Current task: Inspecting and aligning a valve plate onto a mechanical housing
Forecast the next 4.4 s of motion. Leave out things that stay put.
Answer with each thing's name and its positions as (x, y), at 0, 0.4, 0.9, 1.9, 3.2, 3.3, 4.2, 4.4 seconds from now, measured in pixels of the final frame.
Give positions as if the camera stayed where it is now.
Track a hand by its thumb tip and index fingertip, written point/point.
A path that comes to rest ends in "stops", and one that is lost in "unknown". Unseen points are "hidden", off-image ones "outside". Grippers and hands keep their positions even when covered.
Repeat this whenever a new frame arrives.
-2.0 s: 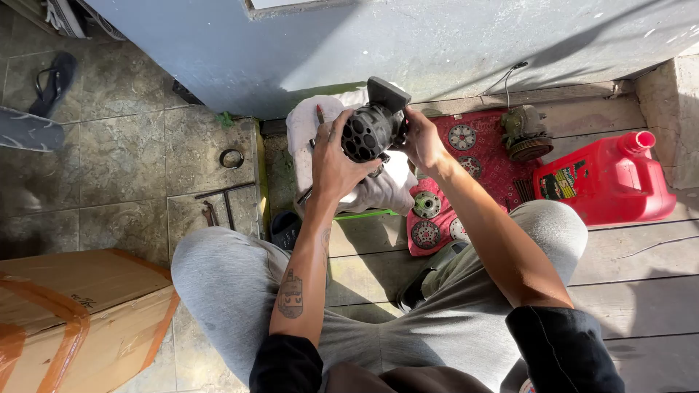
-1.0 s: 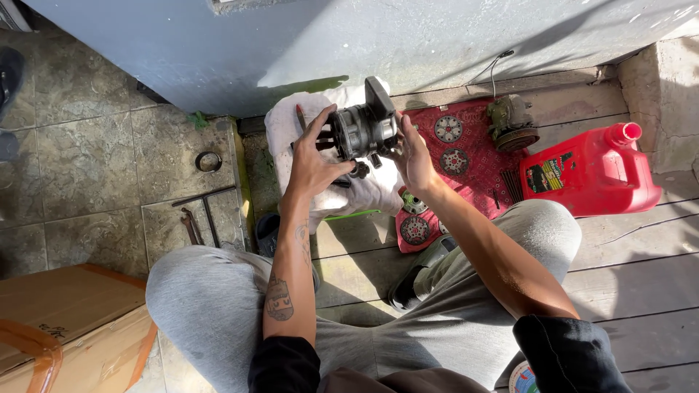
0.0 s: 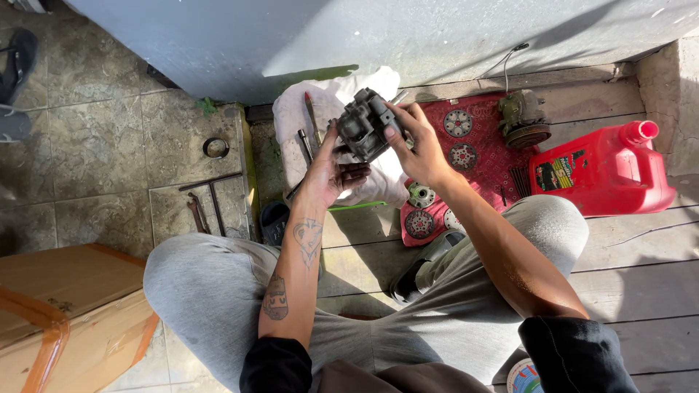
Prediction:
grey metal compressor housing: (368, 124) (366, 127) (368, 115) (372, 114) (351, 117) (352, 118) (345, 112) (345, 112)
left hand: (331, 123)/(355, 149) (332, 118)/(360, 160) (338, 97)/(355, 149) (343, 96)/(366, 108) (332, 105)/(356, 144) (332, 106)/(353, 145) (320, 111)/(321, 136) (322, 108)/(314, 144)
right hand: (382, 128)/(379, 98) (387, 121)/(383, 93) (377, 119)/(385, 88) (364, 137)/(394, 88) (373, 103)/(359, 71) (367, 102)/(367, 68) (466, 114)/(462, 115) (455, 140)/(451, 144)

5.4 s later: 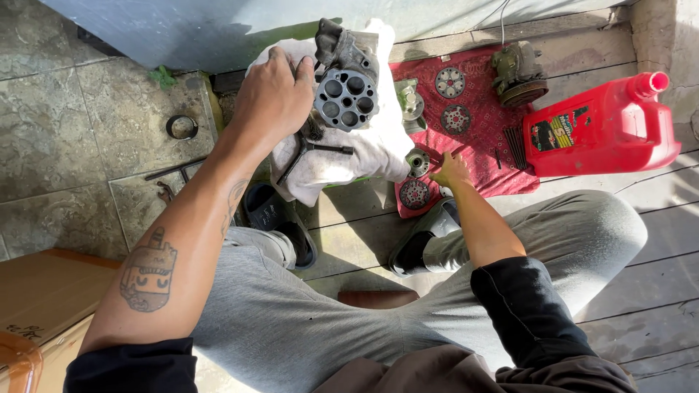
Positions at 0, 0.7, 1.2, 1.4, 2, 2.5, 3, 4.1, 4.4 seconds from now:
left hand: (305, 58)/(295, 79) (309, 57)/(297, 75) (309, 59)/(294, 76) (308, 58)/(293, 74) (307, 59)/(289, 74) (307, 60)/(291, 75) (309, 59)/(291, 74) (313, 41)/(284, 48) (306, 45)/(275, 48)
right hand: (431, 175)/(446, 153) (437, 184)/(458, 155) (444, 184)/(464, 159) (443, 187)/(467, 162) (438, 189)/(467, 162) (434, 188)/(464, 159) (436, 179)/(465, 152) (455, 120)/(474, 86) (459, 120)/(473, 82)

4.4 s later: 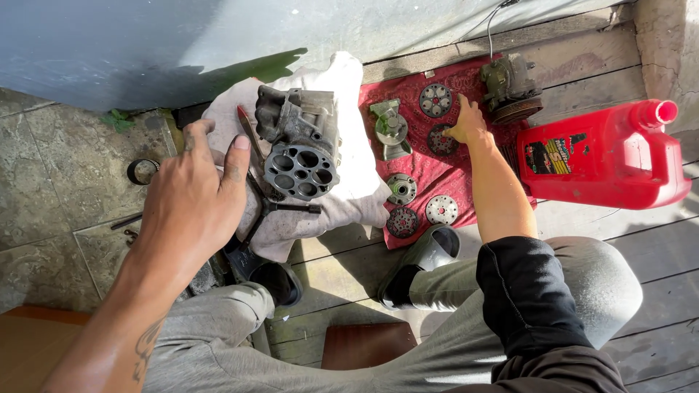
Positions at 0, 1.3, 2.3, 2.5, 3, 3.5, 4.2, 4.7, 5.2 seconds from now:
round perforated valve plate: (435, 99) (436, 104) (221, 240) (176, 363) (136, 334) (253, 274) (219, 369) (209, 367) (217, 325)
left hand: (236, 136)/(205, 128) (236, 146)/(199, 133) (258, 181)/(232, 124) (250, 202)/(245, 188) (174, 180)/(209, 186) (275, 172)/(188, 98) (235, 185)/(252, 203) (240, 192)/(247, 215) (265, 179)/(258, 161)
right hand: (446, 136)/(460, 94) (433, 121)/(453, 93) (319, 101)/(304, 73) (293, 152)/(294, 147) (302, 129)/(292, 156) (337, 125)/(314, 103) (294, 186)/(284, 154) (297, 190)/(294, 142) (290, 182)/(277, 136)

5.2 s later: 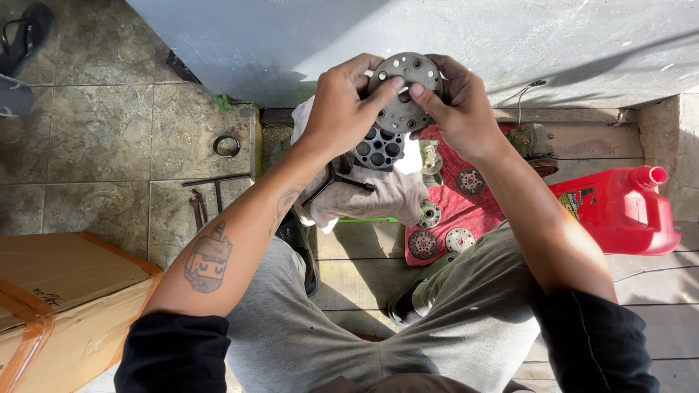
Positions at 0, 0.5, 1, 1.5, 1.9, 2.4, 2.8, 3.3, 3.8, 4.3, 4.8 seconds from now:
round perforated valve plate: (405, 93) (405, 82) (413, 78) (408, 77) (413, 69) (422, 57) (418, 63) (422, 62) (410, 82) (398, 110) (402, 105)
left hand: (397, 86)/(394, 77) (381, 59)/(383, 78) (349, 129)/(360, 113) (343, 136)/(349, 138) (343, 72)/(346, 63) (384, 77)/(387, 60) (380, 73)/(384, 67) (386, 70)/(389, 54) (377, 58)/(384, 78) (383, 80)/(390, 93) (385, 70)/(380, 95)
right hand: (412, 90)/(407, 68) (421, 102)/(425, 60) (431, 83)/(430, 60) (436, 83)/(435, 53) (441, 80)/(441, 50) (447, 75)/(457, 44) (443, 78)/(451, 46) (447, 69)/(451, 34) (444, 75)/(434, 47) (421, 95)/(402, 72) (410, 110)/(405, 94)

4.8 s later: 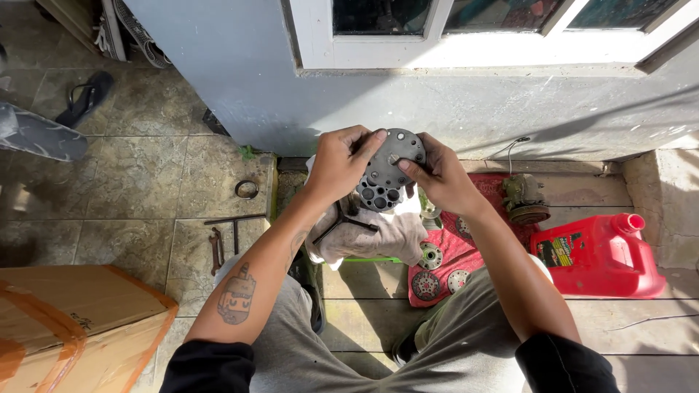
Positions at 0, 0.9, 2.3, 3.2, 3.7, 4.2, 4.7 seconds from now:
round perforated valve plate: (394, 159) (410, 171) (413, 166) (422, 149) (411, 165) (410, 177) (408, 186)
left hand: (378, 134)/(376, 153) (380, 151)/(399, 145) (388, 149)/(396, 162) (387, 138)/(396, 142) (389, 143)/(397, 154) (387, 160)/(392, 172) (400, 161)/(395, 179)
right hand: (402, 163)/(398, 150) (418, 167)/(415, 166) (418, 176)/(413, 178) (437, 149)/(430, 149) (423, 162)/(415, 164) (422, 177)/(415, 177) (420, 182)/(414, 182)

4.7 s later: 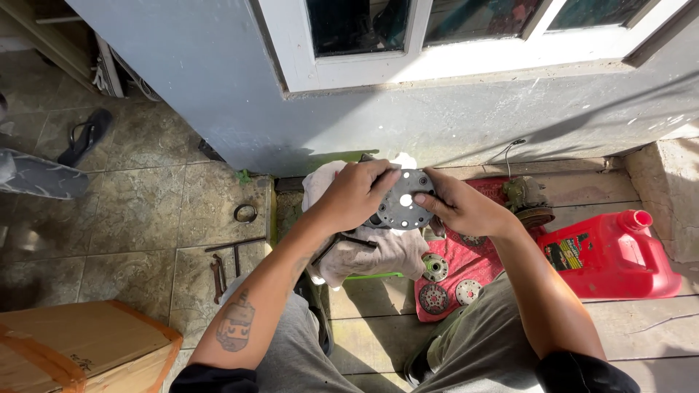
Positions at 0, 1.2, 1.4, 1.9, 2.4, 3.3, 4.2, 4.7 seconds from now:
round perforated valve plate: (405, 199) (407, 203) (403, 207) (413, 174) (410, 164) (400, 177) (401, 174) (413, 169)
left hand: (396, 174)/(392, 192) (388, 184)/(395, 190) (396, 176)/(395, 189) (384, 161)/(389, 166) (364, 154)/(376, 149) (385, 164)/(385, 161) (378, 152)/(373, 154) (399, 168)/(394, 169)
right hand: (417, 194)/(412, 193) (419, 200)/(412, 196) (414, 200)/(409, 200) (417, 169)/(417, 164) (413, 173)/(416, 158) (407, 186)/(408, 163) (408, 181)/(412, 152) (418, 172)/(423, 149)

